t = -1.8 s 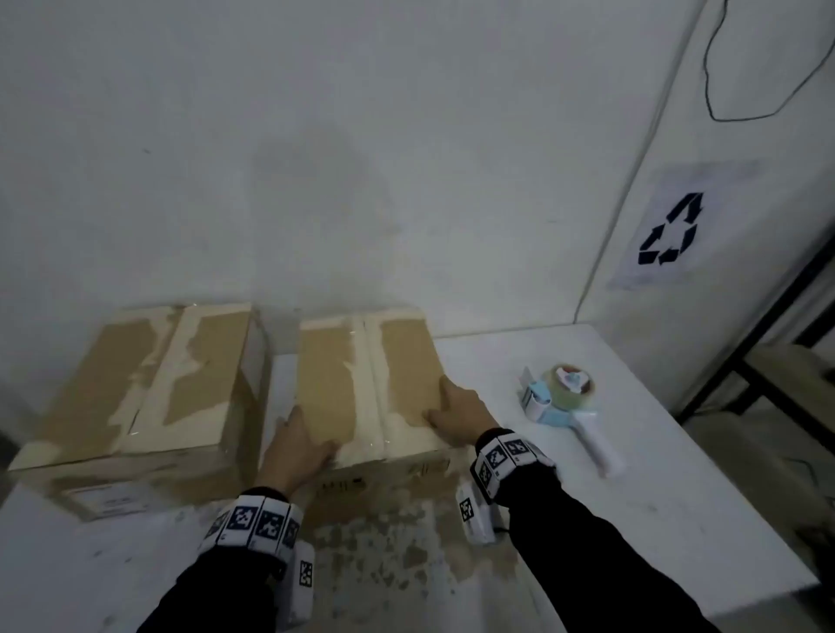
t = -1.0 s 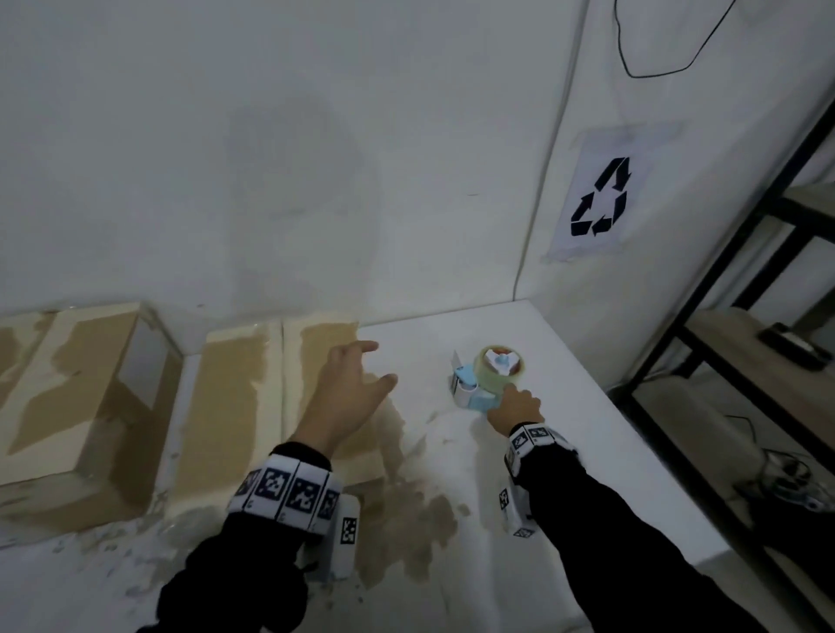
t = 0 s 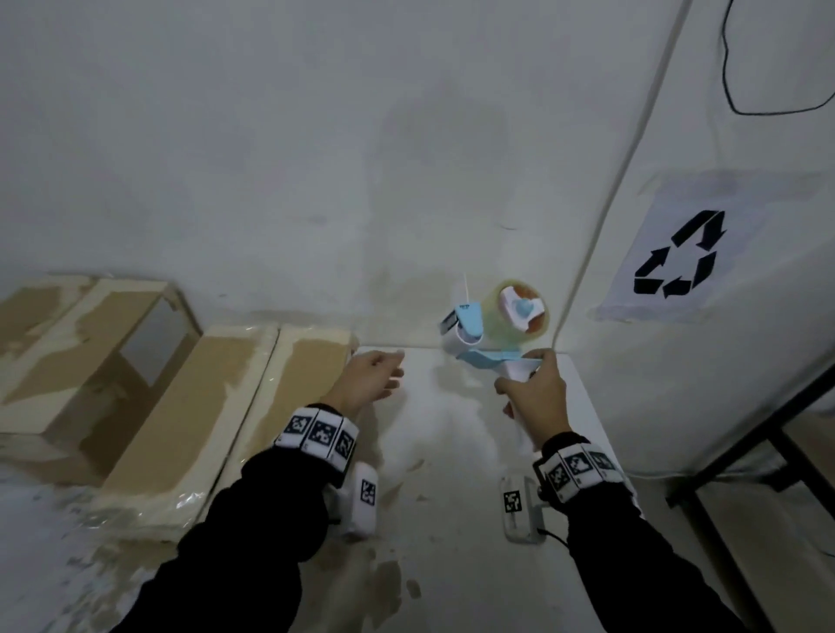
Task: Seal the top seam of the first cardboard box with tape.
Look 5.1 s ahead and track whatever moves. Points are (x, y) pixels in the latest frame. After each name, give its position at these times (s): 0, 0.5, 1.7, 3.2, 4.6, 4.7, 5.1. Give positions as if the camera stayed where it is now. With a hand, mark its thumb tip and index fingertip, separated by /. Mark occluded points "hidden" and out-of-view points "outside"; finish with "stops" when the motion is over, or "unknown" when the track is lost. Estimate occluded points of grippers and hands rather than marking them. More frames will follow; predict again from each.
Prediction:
blue and white tape dispenser: (501, 334) (492, 278) (332, 271) (143, 238) (256, 304) (261, 301) (268, 304)
left hand: (403, 350)/(402, 361) (405, 287)/(412, 303) (268, 306)/(269, 308) (204, 254)/(206, 251) (256, 304)/(251, 310) (258, 310)/(266, 313) (278, 311)/(279, 310)
right hand: (500, 384)/(520, 363) (494, 335)/(525, 304) (350, 339)/(392, 290) (196, 303)/(201, 320) (268, 370)/(271, 375) (270, 367)/(274, 373) (275, 368)/(282, 375)

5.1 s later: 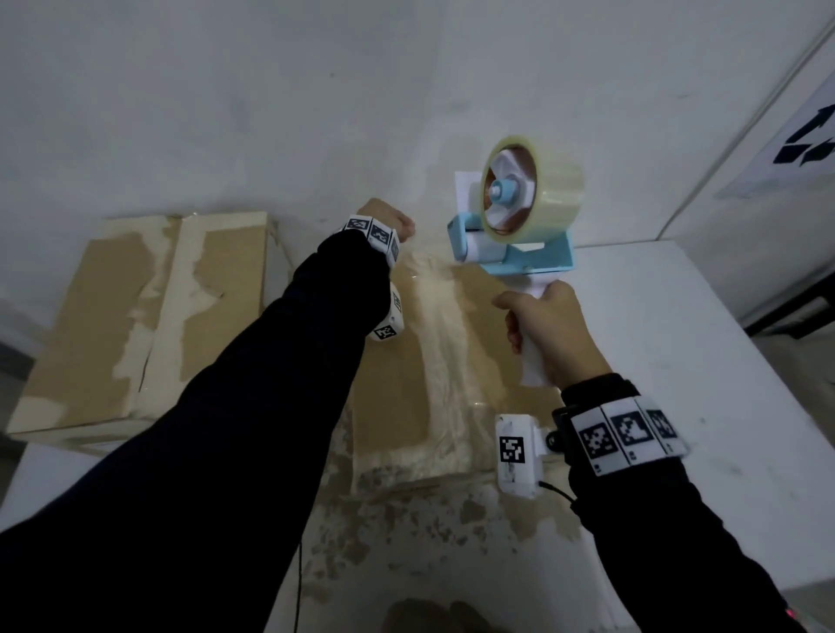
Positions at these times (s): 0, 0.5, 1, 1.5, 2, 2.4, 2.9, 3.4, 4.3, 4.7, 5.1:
blue and white tape dispenser: (519, 224) (510, 250) (504, 268) (505, 273) (494, 275) (486, 286) (489, 281) (480, 288) (498, 345) (519, 358) (509, 344)
left hand: (416, 231)/(411, 230) (422, 236)/(409, 223) (421, 248)/(422, 241) (418, 242)/(430, 240) (435, 262)/(422, 255) (411, 260)/(427, 239) (429, 292)/(436, 272) (424, 296)/(431, 272) (427, 300)/(436, 275) (436, 312)/(445, 280) (441, 437)/(443, 389)
right hand: (499, 299)/(509, 305) (494, 322)/(500, 340) (487, 341)/(490, 358) (485, 348)/(487, 365) (473, 347)/(474, 356) (467, 353)/(468, 369) (461, 343)/(466, 361) (464, 355)/(466, 370) (469, 418)/(476, 435) (486, 425)/(493, 440) (480, 407)/(484, 433)

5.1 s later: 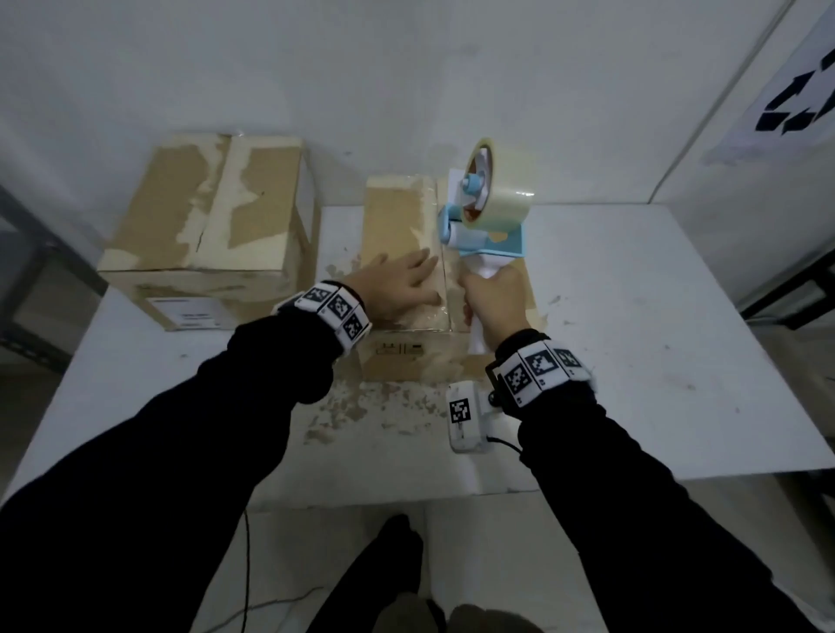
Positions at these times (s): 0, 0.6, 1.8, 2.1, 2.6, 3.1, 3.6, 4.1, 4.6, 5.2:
blue and white tape dispenser: (488, 214) (488, 238) (511, 298) (510, 303) (531, 362) (534, 375) (515, 410) (525, 412) (513, 409) (514, 403)
left hand: (431, 302)/(437, 274) (457, 340)/(444, 251) (458, 335)/(439, 252) (463, 349)/(456, 275) (464, 347)/(458, 275) (464, 346)/(457, 279) (458, 349)/(454, 276) (467, 340)/(459, 292) (471, 349)/(470, 295) (466, 335)/(472, 292)
right hand: (462, 269)/(464, 286) (457, 291)/(460, 290) (477, 363)/(483, 369) (478, 373)/(482, 376) (495, 428)/(498, 443) (495, 438)/(509, 462) (490, 481)/(494, 492) (489, 477)/(496, 483) (479, 470)/(483, 472) (486, 465)/(489, 470)

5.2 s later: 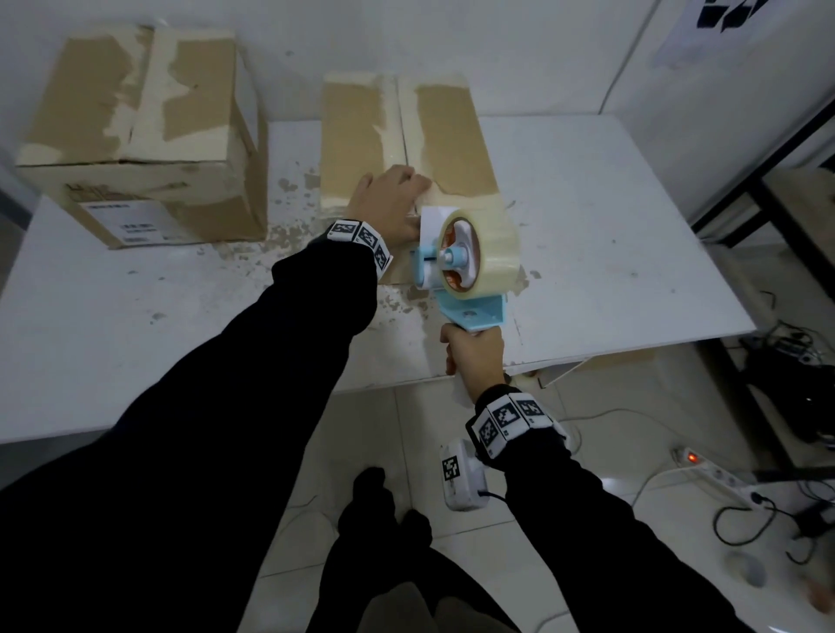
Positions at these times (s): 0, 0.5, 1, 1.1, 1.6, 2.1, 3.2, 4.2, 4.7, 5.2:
blue and white tape dispenser: (468, 274) (471, 272) (495, 251) (509, 237) (519, 201) (522, 231) (468, 242) (601, 151) (557, 38) (550, 3)
low cardboard box: (406, 170) (404, 170) (404, 170) (404, 170) (403, 171) (405, 169) (404, 167) (398, 168) (400, 153) (400, 153)
left hand: (421, 220)/(424, 178) (426, 225)/(423, 178) (428, 229)/(421, 176) (421, 232)/(422, 176) (421, 233)/(422, 177) (443, 229)/(419, 177) (423, 225)/(420, 177) (428, 215)/(423, 157) (430, 202)/(438, 173) (429, 205)/(436, 166)
right hand: (446, 336)/(449, 338) (452, 335)/(455, 336) (467, 327)/(474, 328) (469, 314)/(475, 314) (485, 280)/(487, 277) (493, 315)/(507, 308) (488, 308)/(490, 305) (560, 247)/(564, 244) (514, 164)/(518, 160) (506, 128)/(509, 123)

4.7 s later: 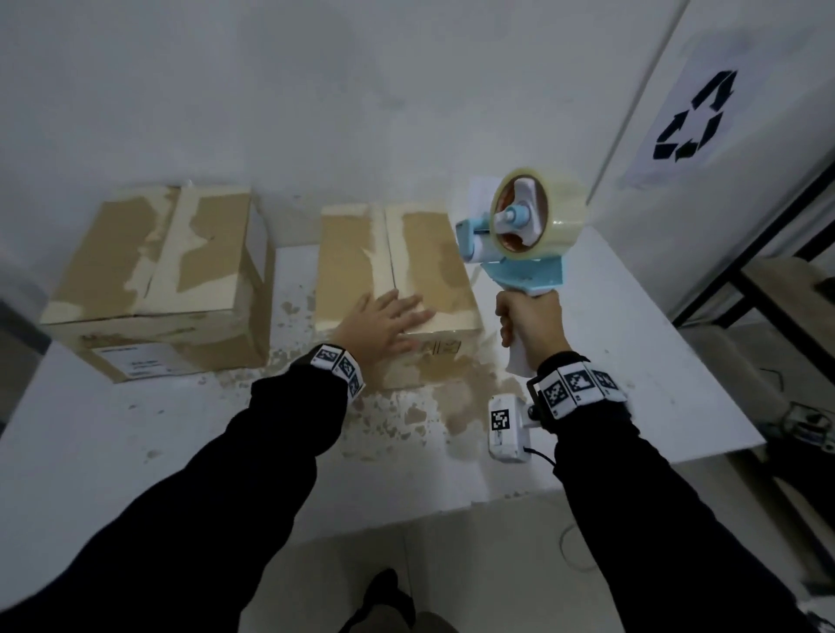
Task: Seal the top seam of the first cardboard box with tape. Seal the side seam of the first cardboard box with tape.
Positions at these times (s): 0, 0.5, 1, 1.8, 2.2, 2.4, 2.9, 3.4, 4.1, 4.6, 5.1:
blue and white tape dispenser: (524, 240) (519, 210) (556, 270) (529, 281) hidden hidden hidden hidden (530, 285) stops
left hand: (423, 343)/(431, 309) (422, 346)/(428, 303) (427, 333)/(430, 300) (437, 332)/(436, 288) (380, 223)/(370, 212) (370, 213)/(356, 200) (380, 224)/(370, 201) (378, 244)/(362, 203) (382, 268)/(368, 240) (368, 275)/(361, 250) (396, 337)/(384, 297)
right hand: (499, 314)/(503, 312) (490, 275)/(492, 274) (529, 292)/(526, 297) (513, 308)/(521, 308) (454, 200)/(465, 216) (397, 190)/(395, 179) (380, 212)/(379, 198) (370, 216)/(376, 210) (382, 242)/(380, 219) (391, 305)/(388, 283) (399, 316)/(387, 289)

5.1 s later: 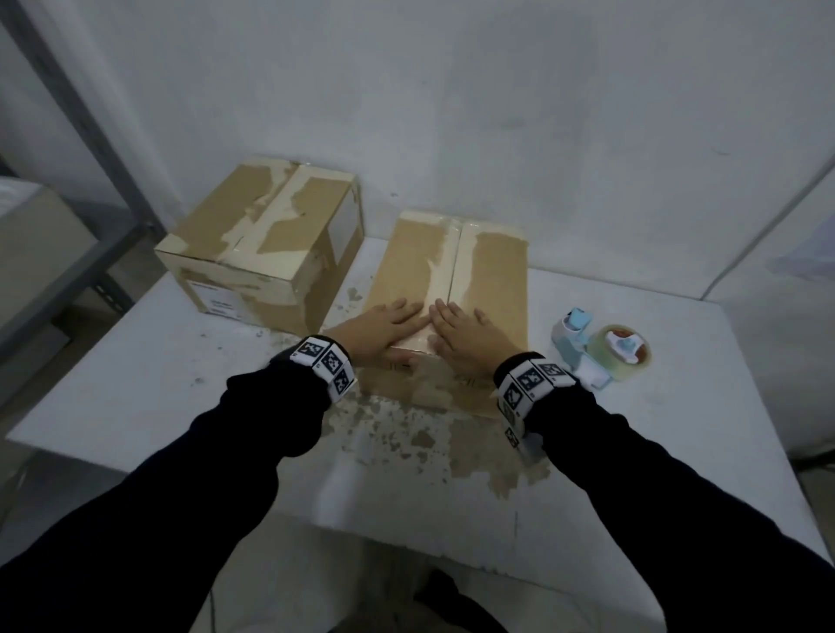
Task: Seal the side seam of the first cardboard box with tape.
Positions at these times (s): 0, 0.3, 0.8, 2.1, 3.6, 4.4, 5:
blue and white tape dispenser: (600, 350) (600, 350) (600, 350) (607, 323) (503, 124) (499, 125) (500, 131)
left hand: (420, 356)/(427, 313) (416, 354)/(426, 318) (404, 349)/(425, 320) (527, 335)/(529, 317) (437, 142)/(440, 140) (418, 150)/(423, 150) (414, 135)/(423, 142)
right hand: (432, 337)/(433, 306) (439, 360)/(431, 319) (454, 367)/(430, 322) (578, 341)/(577, 339) (464, 200)/(483, 180) (453, 201)/(467, 183) (456, 207)/(472, 185)

